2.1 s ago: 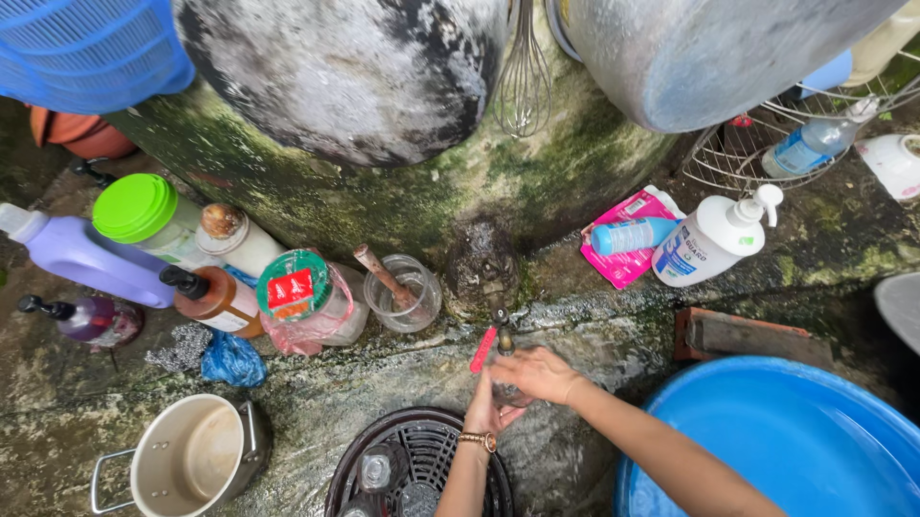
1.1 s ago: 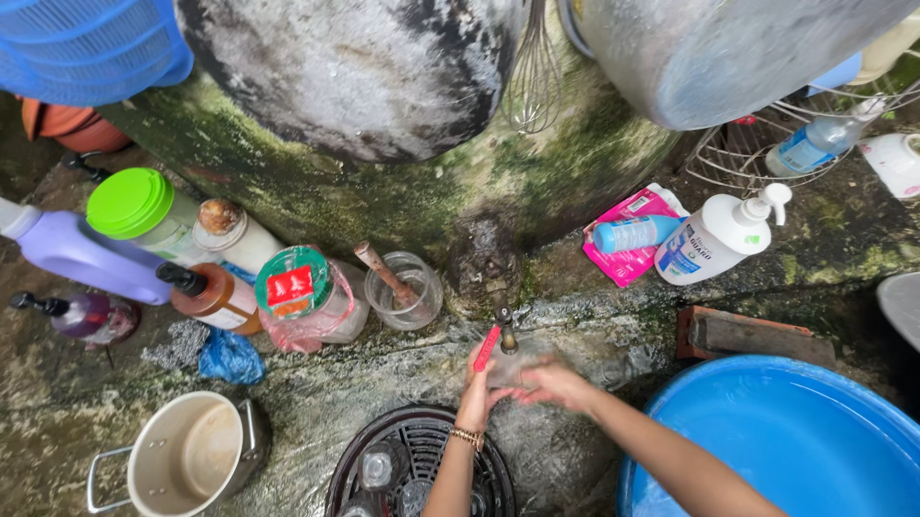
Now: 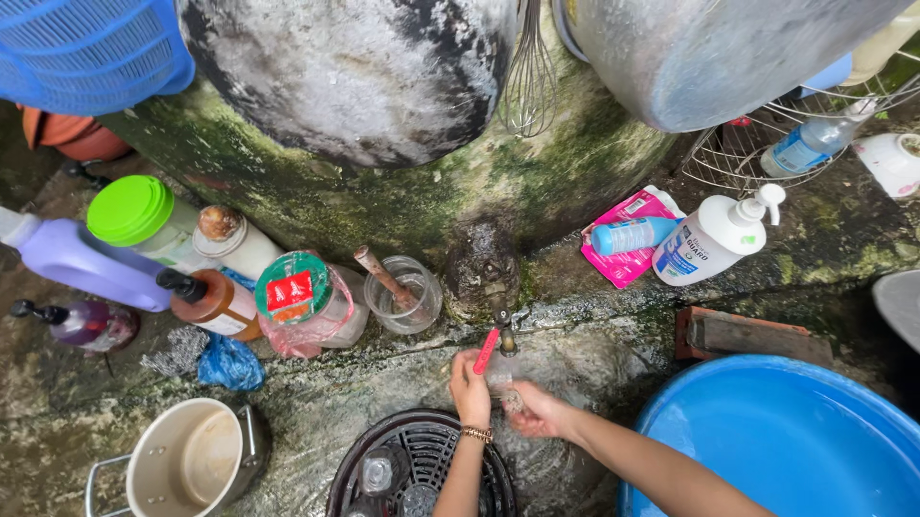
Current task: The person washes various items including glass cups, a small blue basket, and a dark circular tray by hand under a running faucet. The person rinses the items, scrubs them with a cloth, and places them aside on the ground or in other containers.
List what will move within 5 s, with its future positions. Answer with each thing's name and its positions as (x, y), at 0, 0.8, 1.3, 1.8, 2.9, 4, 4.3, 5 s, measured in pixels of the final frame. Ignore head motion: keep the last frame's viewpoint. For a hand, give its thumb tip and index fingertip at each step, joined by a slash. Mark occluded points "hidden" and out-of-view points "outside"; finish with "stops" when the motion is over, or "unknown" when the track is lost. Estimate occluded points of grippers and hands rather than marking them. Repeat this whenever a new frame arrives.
clear glass cup: (496, 372) (526, 387) (598, 328) (605, 340) (593, 348) stops
clear glass cup: hidden hidden (465, 488) (493, 388) (508, 386) (508, 371) (498, 375) (509, 376)
beige scrubbing cloth: (513, 402) hidden hidden hidden hidden (533, 373) (537, 353) (527, 366)
left hand: (471, 357)/(480, 351) (493, 380)/(500, 381) outside/(477, 477) (481, 381)/(491, 379) (486, 359)/(511, 355) (525, 395)/(495, 355) (510, 407)/(489, 348) (499, 364)/(500, 365)
right hand: (502, 384)/(499, 410) (511, 378)/(529, 361) (574, 339)/(607, 314) (605, 360)/(624, 316) (499, 389)/(494, 375) (541, 339)/(519, 335) (546, 331)/(527, 331) (511, 385)/(508, 360)

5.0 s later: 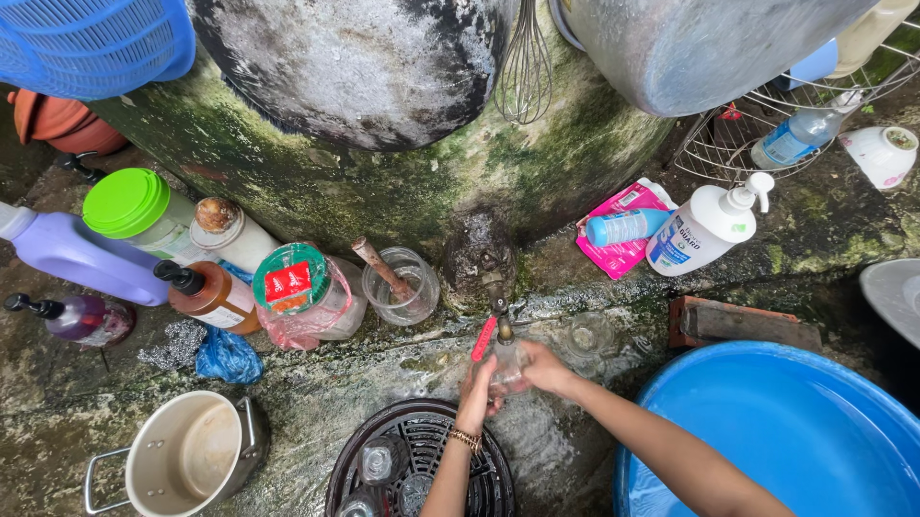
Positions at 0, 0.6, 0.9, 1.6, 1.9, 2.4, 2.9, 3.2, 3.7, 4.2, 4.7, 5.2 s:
clear glass cup: (503, 369) (499, 376) (495, 378) (490, 377) (497, 367) (500, 373) (508, 378) (500, 378) (496, 378) (507, 369) (493, 372) (485, 381)
beige scrubbing cloth: (520, 359) (512, 366) (505, 370) (516, 370) (520, 370) (515, 384) (508, 389) (504, 393) (500, 382) (496, 380) (492, 378) (488, 376)
left hand: (493, 357)/(494, 359) (473, 358)/(497, 370) (471, 357)/(501, 381) (468, 351)/(489, 364) (476, 349)/(478, 340) (483, 353)/(484, 347) (496, 356)/(502, 346) (481, 358)/(480, 358) (467, 355)/(486, 355) (502, 367)/(493, 367) (466, 354)/(492, 364) (457, 356)/(475, 359)
right hand: (505, 378)/(502, 354) (509, 374)/(495, 359) (508, 371)/(495, 360) (503, 373)/(487, 357) (512, 372)/(506, 371) (517, 393)/(501, 366) (501, 384)/(497, 357) (498, 410)/(485, 392) (510, 368)/(500, 360) (506, 346)/(504, 346) (483, 351)/(492, 371) (481, 388)/(470, 374)

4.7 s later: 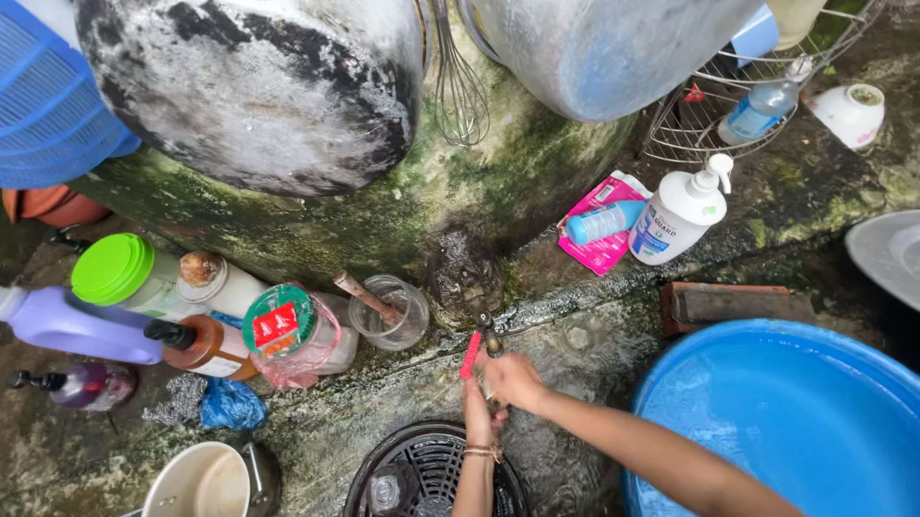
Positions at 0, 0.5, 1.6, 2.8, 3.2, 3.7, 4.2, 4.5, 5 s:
clear glass cup: (492, 385) (483, 396) (575, 400) (581, 393) stops
clear glass cup: (388, 490) (388, 490) (383, 470) (498, 370) (486, 373) (488, 387) (492, 383) stops
beige scrubbing cloth: (491, 392) (486, 390) hidden (529, 380) hidden hidden hidden hidden (517, 378)
left hand: (465, 369)/(493, 376) (456, 373)/(475, 373) (432, 459)/(391, 425) (521, 373)/(490, 351) (510, 384)/(473, 357) (501, 380)/(498, 373) (511, 386)/(489, 363) (509, 381)/(466, 356) (458, 378)/(460, 376)
right hand: (482, 365)/(493, 384) (480, 404)/(468, 391) (558, 411)/(564, 396) (523, 357)/(509, 348) (510, 384)/(496, 363) (492, 386)/(477, 369) (488, 388)/(473, 390) (504, 402)/(485, 385) (520, 362)/(509, 357)

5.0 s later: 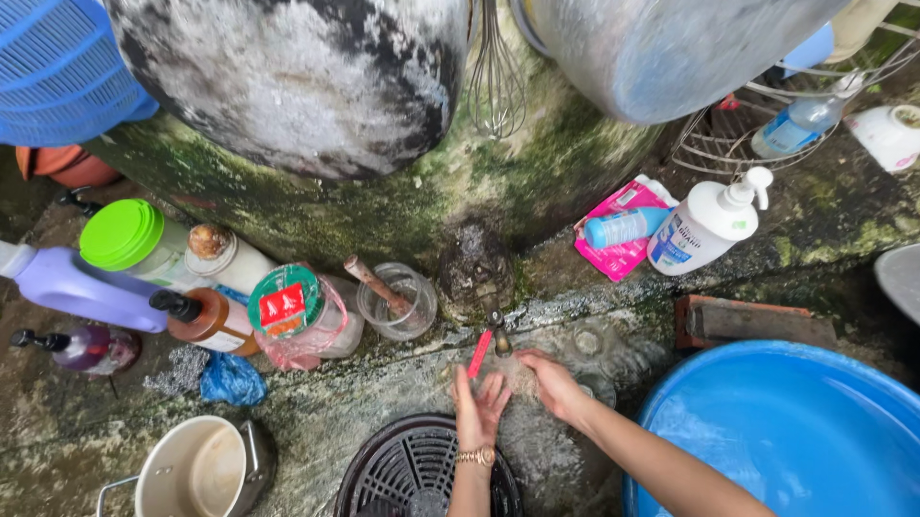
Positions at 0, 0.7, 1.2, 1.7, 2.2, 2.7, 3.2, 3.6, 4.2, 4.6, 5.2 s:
beige scrubbing cloth: (519, 378) (505, 378) (507, 382) (508, 386) (498, 383) (512, 389) (511, 385) (511, 383) (504, 404) (510, 406) (521, 410)
left hand: (459, 374)/(461, 371) (462, 372)/(488, 372) (475, 370)/(489, 374) (489, 368)/(479, 354) (468, 372)/(471, 364) (465, 372)/(475, 365) (479, 371)/(496, 377) (462, 369)/(492, 376) (476, 351)/(476, 343) (520, 425)/(511, 369) (464, 398)/(477, 368)
right hand: (523, 362)/(512, 355) (519, 388)/(502, 366) (522, 430)/(477, 387) (506, 410)/(493, 373) (505, 399)/(490, 372) (501, 378)/(506, 355) (500, 382)/(492, 370) (507, 381)/(513, 389) (507, 379)/(493, 387) (520, 381)/(506, 372) (508, 391)/(509, 399)

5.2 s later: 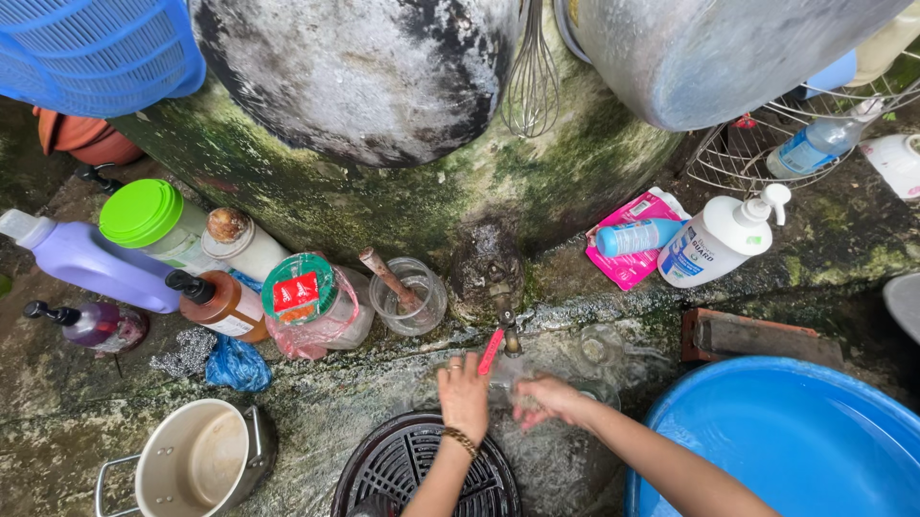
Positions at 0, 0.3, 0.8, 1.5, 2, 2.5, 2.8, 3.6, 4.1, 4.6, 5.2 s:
clear glass cup: (496, 372) (395, 379) (367, 398) stops
clear glass cup: hidden hidden outside (513, 380) (509, 373) (506, 378) (500, 382) (499, 368) (511, 385) (489, 371) (497, 373)
beige scrubbing cloth: (523, 404) (507, 383) outside (532, 384) (521, 382) (510, 380) (504, 379) (527, 359) (521, 377) (503, 397) (513, 396)
left hand: (468, 388)/(482, 360) (417, 397)/(405, 357) (391, 408)/(345, 384) (512, 393)/(476, 355) (523, 394)/(496, 354) (486, 363)/(489, 358) (476, 361)/(491, 359) (475, 354)/(488, 353) (491, 367)/(514, 373) (456, 351)/(467, 348) (471, 351)/(487, 355)
right hand: (511, 384)/(512, 393) (504, 395)/(491, 378) outside (536, 357)/(516, 367) (530, 354)/(521, 348) (518, 388)/(514, 365) (513, 373)/(509, 369) (544, 348)/(537, 338) (520, 381)/(509, 367) (490, 394)/(485, 399) (500, 378)/(502, 386)

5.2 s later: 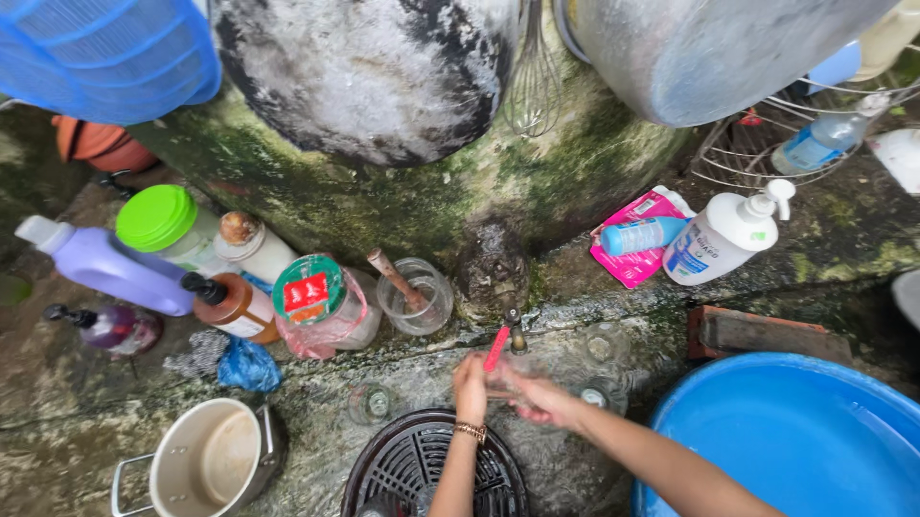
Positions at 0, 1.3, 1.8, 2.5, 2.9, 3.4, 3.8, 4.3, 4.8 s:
clear glass cup: (502, 376) (508, 369) (505, 376) (514, 376) (516, 392) (512, 397) (517, 376) (506, 377) (525, 367)
clear glass cup: (377, 511) (377, 511) (377, 511) (377, 511) (377, 511) (377, 511) (377, 511) (377, 511) (386, 471)
beige scrubbing cloth: (517, 399) (533, 361) (514, 370) (531, 353) (516, 377) (531, 370) (542, 364) (540, 377) (539, 364)
left hand: (476, 354)/(492, 358) (485, 364)/(490, 357) (482, 359)/(492, 357) (495, 367)/(502, 368) (493, 371)/(513, 367) (488, 368)/(507, 376) (530, 378)/(513, 358) (488, 380)/(487, 363) (424, 473)/(388, 447)
right hand: (504, 382)/(507, 389) (532, 375)/(526, 336) (537, 349)/(518, 356) (528, 338)/(527, 326) (503, 384)/(495, 377) (515, 396)/(494, 398) (527, 338)/(523, 351) (518, 394)/(510, 386) (551, 389)/(534, 386)

